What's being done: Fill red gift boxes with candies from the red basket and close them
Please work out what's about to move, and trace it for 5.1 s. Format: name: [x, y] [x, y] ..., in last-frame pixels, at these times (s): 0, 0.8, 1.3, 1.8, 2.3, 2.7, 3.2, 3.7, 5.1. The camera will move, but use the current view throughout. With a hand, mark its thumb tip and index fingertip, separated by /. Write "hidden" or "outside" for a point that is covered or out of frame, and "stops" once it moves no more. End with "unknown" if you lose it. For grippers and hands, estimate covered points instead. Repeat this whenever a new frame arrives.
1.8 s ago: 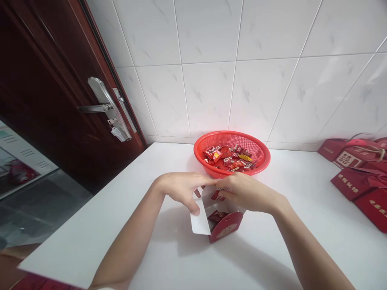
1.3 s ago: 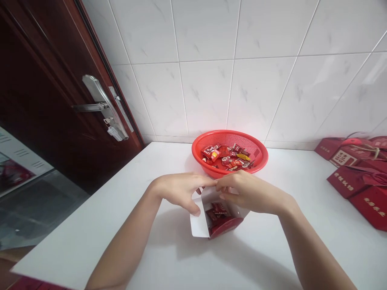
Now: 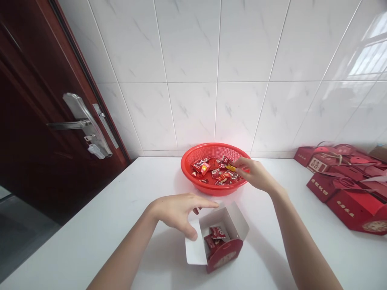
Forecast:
red gift box with white lining: [220, 239] [221, 243] [221, 243] [222, 241] [220, 241] [208, 233] [198, 229] [200, 231] [195, 236]
red wrapped candy with gold print: hidden hidden hidden [229, 173] [209, 240] [209, 240] hidden hidden hidden
left hand: [197, 245]/[219, 206] [205, 258]/[224, 215] [204, 259]/[224, 214] [205, 257]/[224, 209] [203, 252]/[222, 204] [191, 236]/[210, 199] [184, 233]/[199, 195] [186, 236]/[200, 197] [191, 212]/[198, 218]
right hand: [236, 168]/[234, 170] [230, 197]/[228, 196] [228, 195]/[233, 196] [224, 180]/[229, 173] [222, 210]/[218, 204] [226, 214]/[225, 209] [203, 221]/[216, 215] [211, 244]/[216, 229] [205, 222]/[204, 218]

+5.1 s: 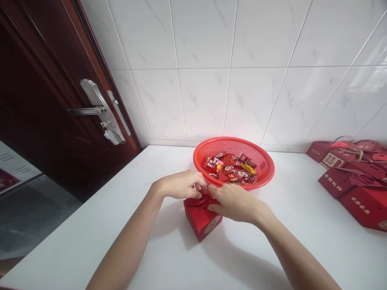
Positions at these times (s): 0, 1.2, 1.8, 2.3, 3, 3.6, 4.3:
red gift box with white lining: [203, 217] [202, 220] [202, 221] [201, 221] [198, 218] [199, 219] [244, 223]
left hand: [199, 196]/[206, 201] [196, 207]/[200, 202] [195, 207]/[200, 203] [196, 206]/[203, 201] [196, 200]/[199, 200] [197, 200]/[201, 196] [199, 201]/[203, 193]

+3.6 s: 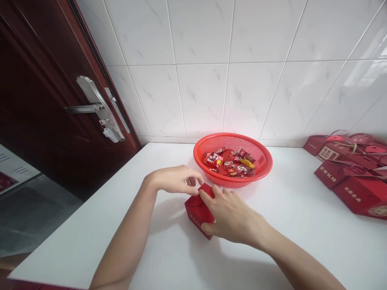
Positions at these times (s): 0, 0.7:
red gift box with white lining: [201, 211] [243, 212]
right hand: [205, 224]/[202, 201] [256, 213]/[237, 184]

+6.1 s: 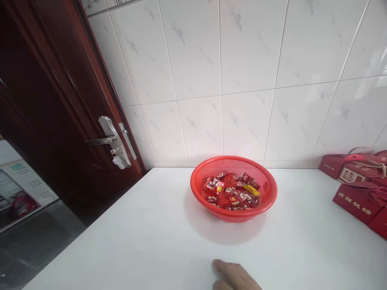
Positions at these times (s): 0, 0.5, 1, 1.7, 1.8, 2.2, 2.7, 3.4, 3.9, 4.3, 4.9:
red gift box with cord handles: hidden hidden [129, 254] [213, 242] [205, 231] [203, 230] [220, 242] [228, 247] [234, 250] [222, 246] [219, 249]

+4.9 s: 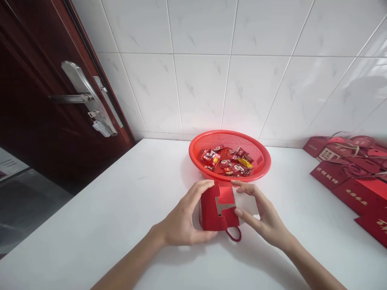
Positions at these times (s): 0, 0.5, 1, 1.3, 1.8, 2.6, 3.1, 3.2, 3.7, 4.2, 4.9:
red gift box with cord handles: [220, 209] [221, 211] [221, 206] [221, 206] [223, 212] [227, 214] [229, 213] [229, 214] [225, 210] [221, 208] [218, 204]
left hand: [217, 230]/[216, 184] [219, 242]/[220, 186] [219, 220]/[216, 183] [219, 223]/[219, 187] [219, 228]/[215, 200] [216, 213]/[213, 213] [211, 205]/[210, 204] [214, 211]/[214, 204] [213, 203]/[214, 192] [209, 198]/[219, 194] [219, 211]/[217, 200]
right hand: [236, 207]/[236, 192] [239, 205]/[234, 197] [235, 209]/[233, 191] [235, 210]/[233, 191] [241, 207]/[237, 209] [238, 219]/[241, 235] [238, 231]/[228, 207] [238, 236]/[230, 208] [235, 230]/[226, 194] [231, 213]/[230, 193] [230, 208]/[222, 186]

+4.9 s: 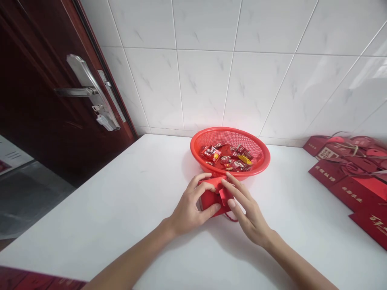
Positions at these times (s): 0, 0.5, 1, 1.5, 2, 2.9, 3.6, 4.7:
red gift box with cord handles: [216, 197] [221, 200] [221, 201] [221, 200] [213, 191] [231, 199] [216, 216] [218, 202]
left hand: [218, 204]/[216, 193] [223, 215]/[222, 180] [224, 217]/[223, 181] [226, 233]/[219, 177] [210, 208]/[201, 168] [204, 207]/[218, 191] [207, 188]/[212, 188] [211, 215]/[214, 221]
right hand: [228, 201]/[221, 180] [224, 199]/[222, 187] [226, 198]/[227, 181] [231, 194]/[230, 179] [240, 184]/[229, 185] [251, 200]/[247, 184] [228, 212]/[224, 196] [228, 212]/[219, 202]

